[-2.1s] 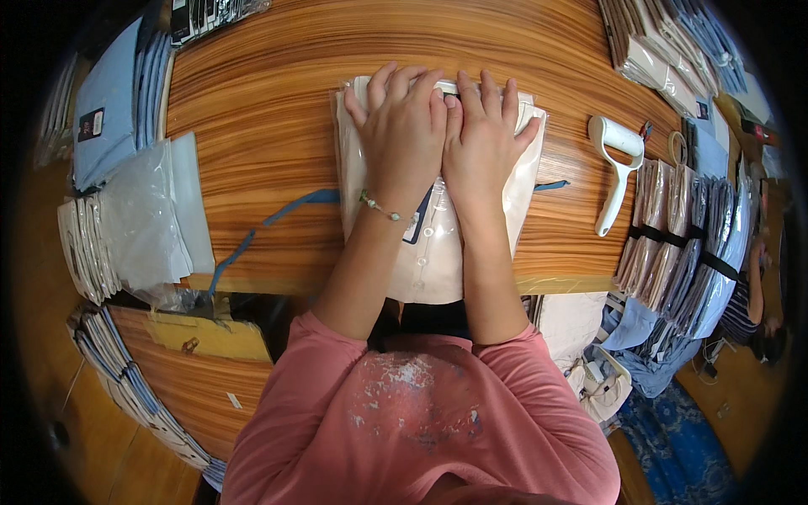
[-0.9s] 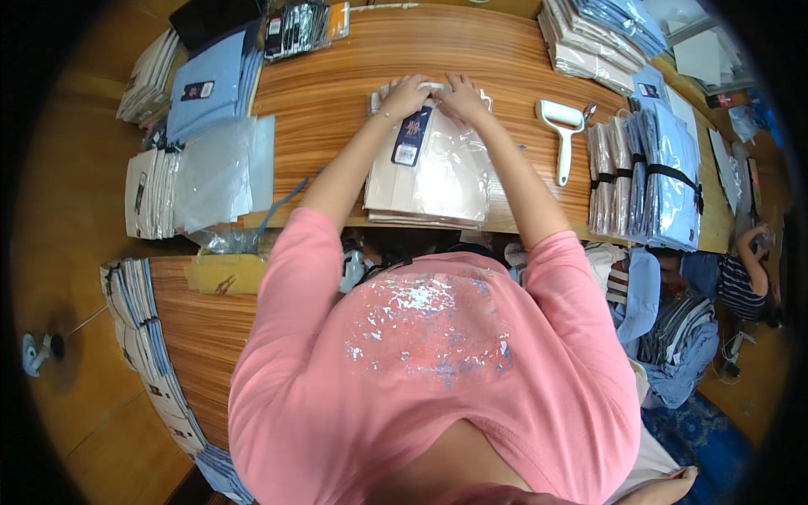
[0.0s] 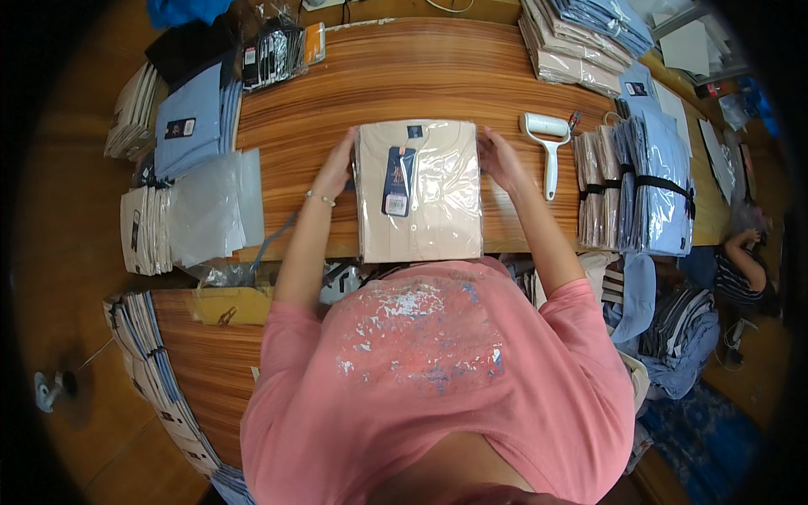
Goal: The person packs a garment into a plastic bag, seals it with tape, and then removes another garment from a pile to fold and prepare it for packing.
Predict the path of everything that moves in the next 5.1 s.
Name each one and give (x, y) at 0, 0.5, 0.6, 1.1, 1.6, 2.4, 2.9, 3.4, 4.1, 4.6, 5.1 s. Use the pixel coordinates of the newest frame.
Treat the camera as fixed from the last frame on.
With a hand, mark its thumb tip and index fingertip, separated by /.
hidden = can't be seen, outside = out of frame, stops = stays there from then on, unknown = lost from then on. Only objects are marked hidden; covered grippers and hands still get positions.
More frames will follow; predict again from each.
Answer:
blue fabric tie strip: (345, 184) (345, 184) (345, 184) (345, 184) (345, 184) (335, 191) (343, 175) (369, 180) (365, 180) (371, 180) (426, 185)
left hand: (357, 126)/(362, 130) (353, 201)/(345, 193) (374, 222)/(379, 208) (374, 244)/(367, 211) (370, 243)/(367, 225) (308, 193)/(305, 191) (310, 152)/(320, 159) (424, 186)/(420, 181) (419, 184)/(416, 168) (437, 183)/(431, 166) (437, 178)/(434, 176)
right hand: (483, 128)/(473, 129) (494, 203)/(508, 194) (473, 229)/(482, 207) (451, 246)/(478, 203) (455, 246)/(477, 208) (499, 192)/(500, 191) (507, 168)/(511, 172) (433, 180)/(437, 178) (397, 175)/(405, 175) (436, 165)/(437, 167) (451, 186)/(453, 179)

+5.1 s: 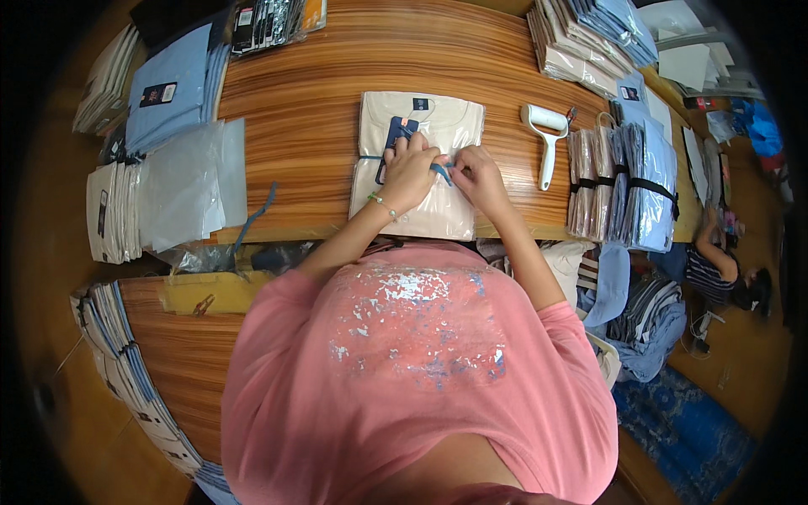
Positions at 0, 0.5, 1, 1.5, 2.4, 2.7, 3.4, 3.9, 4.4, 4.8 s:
blue fabric tie strip: (437, 168) (439, 167) (439, 171) (454, 159) (479, 172) (483, 174) (474, 170) (465, 181) (401, 157) (473, 179)
left hand: (443, 161)/(437, 158) (433, 160)/(431, 157) (435, 158)/(428, 154) (449, 130)/(453, 153) (475, 176)/(476, 171) (473, 173)/(475, 168) (472, 163)/(459, 165) (460, 171)/(465, 169) (470, 171)/(480, 171) (464, 170)/(473, 164)
right hand: (455, 170)/(458, 164) (455, 167)/(455, 159) (454, 156)/(454, 168) (476, 164)/(479, 168) (465, 175)/(464, 175) (471, 178)/(468, 175) (470, 175)/(472, 169) (459, 201)/(461, 207) (462, 168)/(456, 162) (467, 170)/(463, 163)

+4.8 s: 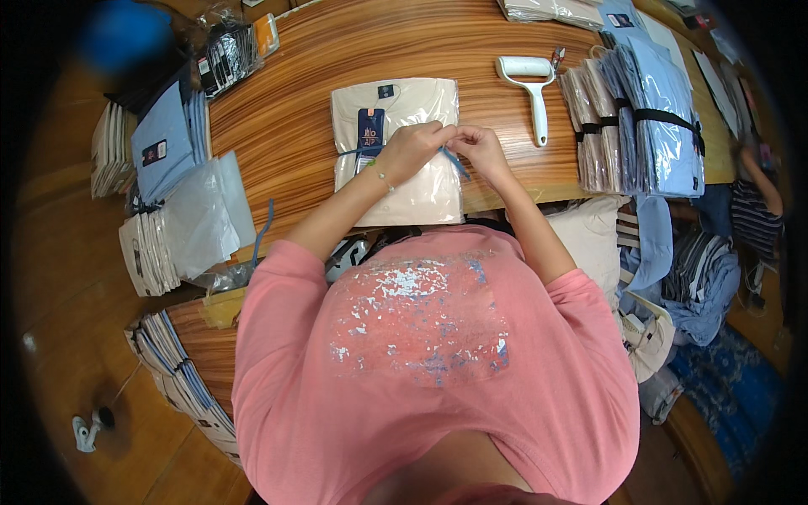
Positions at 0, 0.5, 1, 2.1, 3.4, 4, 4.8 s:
stack of bagged cream shirts: (398, 151) (398, 151) (398, 151) (411, 127) (459, 281) (368, 236) (364, 181)
blue fabric tie strip: (447, 153) (451, 142) (443, 148) hidden (476, 284) hidden hidden
left hand: (439, 145)/(446, 137) (439, 155)/(433, 152) (445, 175)/(436, 129) (370, 179)/(351, 151) (462, 265)/(456, 259) (360, 218)/(364, 222) (388, 256)/(382, 239)
right hand: (448, 143)/(444, 137) (468, 141)/(467, 134) (453, 150)/(450, 141) (453, 150)/(452, 121) (503, 291)/(498, 290) (398, 227)/(408, 225) (435, 257)/(433, 258)

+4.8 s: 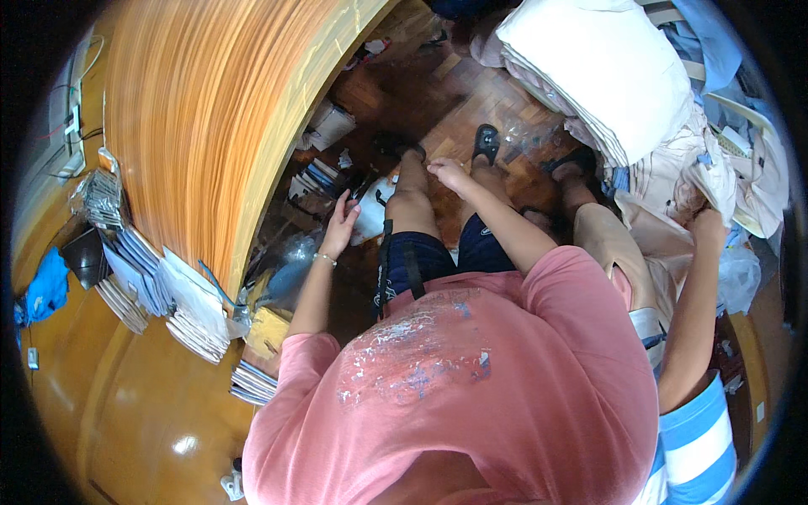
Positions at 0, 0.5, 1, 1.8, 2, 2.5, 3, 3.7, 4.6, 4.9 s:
loose cream shirt with tag: (600, 69) (600, 69) (600, 69) (600, 69) (600, 69) (600, 69) (600, 69) (600, 69) (645, 68) hidden
left hand: (357, 207)/(347, 191) (368, 261)/(369, 252) (319, 299)/(283, 304) (319, 302)/(287, 304) (301, 304)/(270, 308) (98, 235)/(86, 234) outside unknown
right hand: (424, 166)/(427, 167) (404, 126)/(405, 121) (262, 93)/(245, 60) (271, 87)/(252, 59) (264, 102)/(242, 71) outside (330, 251)/(347, 203) (648, 68)/(649, 69) (672, 67)/(675, 70) unknown

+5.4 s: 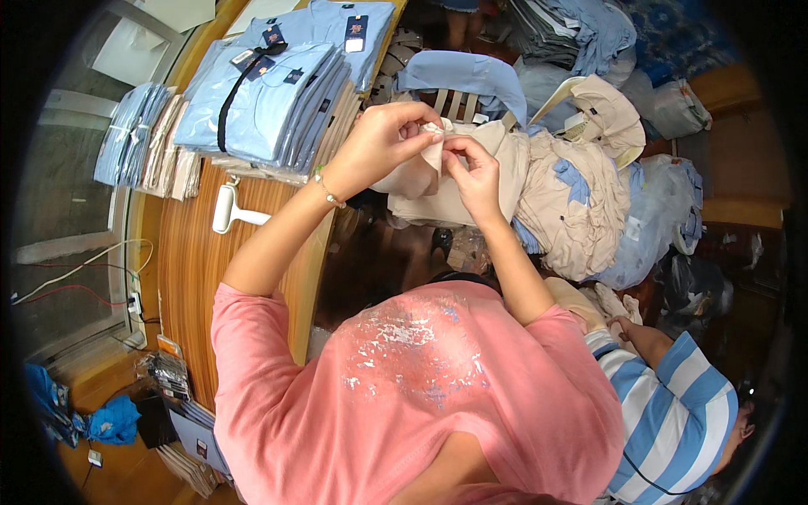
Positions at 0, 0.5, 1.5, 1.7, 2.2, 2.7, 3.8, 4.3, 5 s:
loose cream shirt with tag: (427, 167) (434, 151) (423, 177) (426, 183) (434, 178) (459, 168) (471, 175) (468, 150) (385, 294)
left hand: (437, 135)/(433, 126) (416, 128)/(413, 122) (403, 214)/(403, 206) (413, 224)/(411, 218) (435, 241)/(442, 227) (411, 188)/(406, 184) (436, 240)/(444, 213) (397, 84)/(395, 79) (319, 260)/(326, 258)
right hand: (446, 150)/(446, 144) (462, 140)/(464, 131) (452, 214)/(454, 208) (454, 224)/(445, 213) (482, 150)/(480, 144) (513, 158)/(512, 149) (554, 187)/(552, 181) (613, 129)/(610, 119) (529, 265)/(527, 265)

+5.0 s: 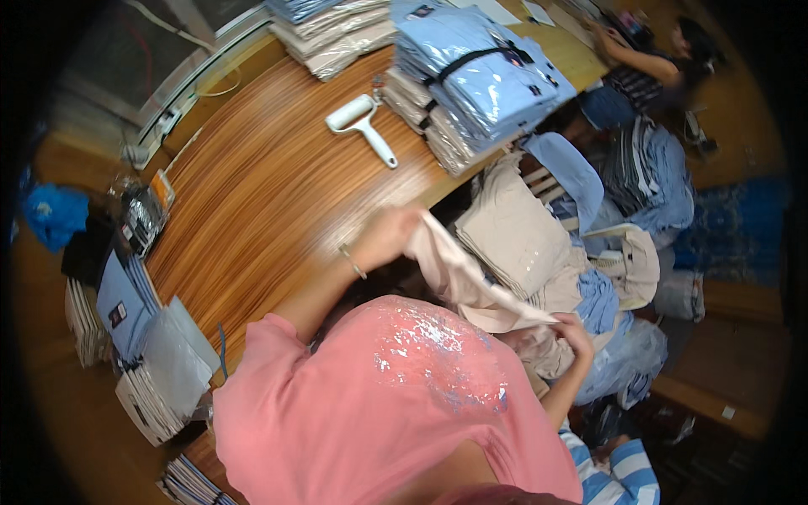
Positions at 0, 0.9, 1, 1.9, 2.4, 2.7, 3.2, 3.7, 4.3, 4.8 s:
loose cream shirt with tag: (470, 284) (437, 183) (448, 195) (211, 201) (269, 212) (261, 232) (274, 227) (273, 238) (268, 224) (273, 226)
left hand: (416, 220)/(418, 222) (365, 115)/(367, 109) (333, 149)/(338, 142) (115, 184)/(118, 170) (214, 334)/(211, 337) (225, 342)/(224, 345) (171, 264)/(173, 271) (173, 265)/(168, 265) (210, 258)/(190, 248) (234, 304)/(216, 291)
right hand: (549, 332)/(546, 332) (501, 221)/(485, 213) (539, 214)/(523, 206) (321, 230)/(308, 195) (325, 177)/(317, 159) (343, 184)/(334, 160) (296, 128)/(289, 116) (293, 104)/(290, 89) (327, 118)/(320, 100) (419, 173)/(420, 161)

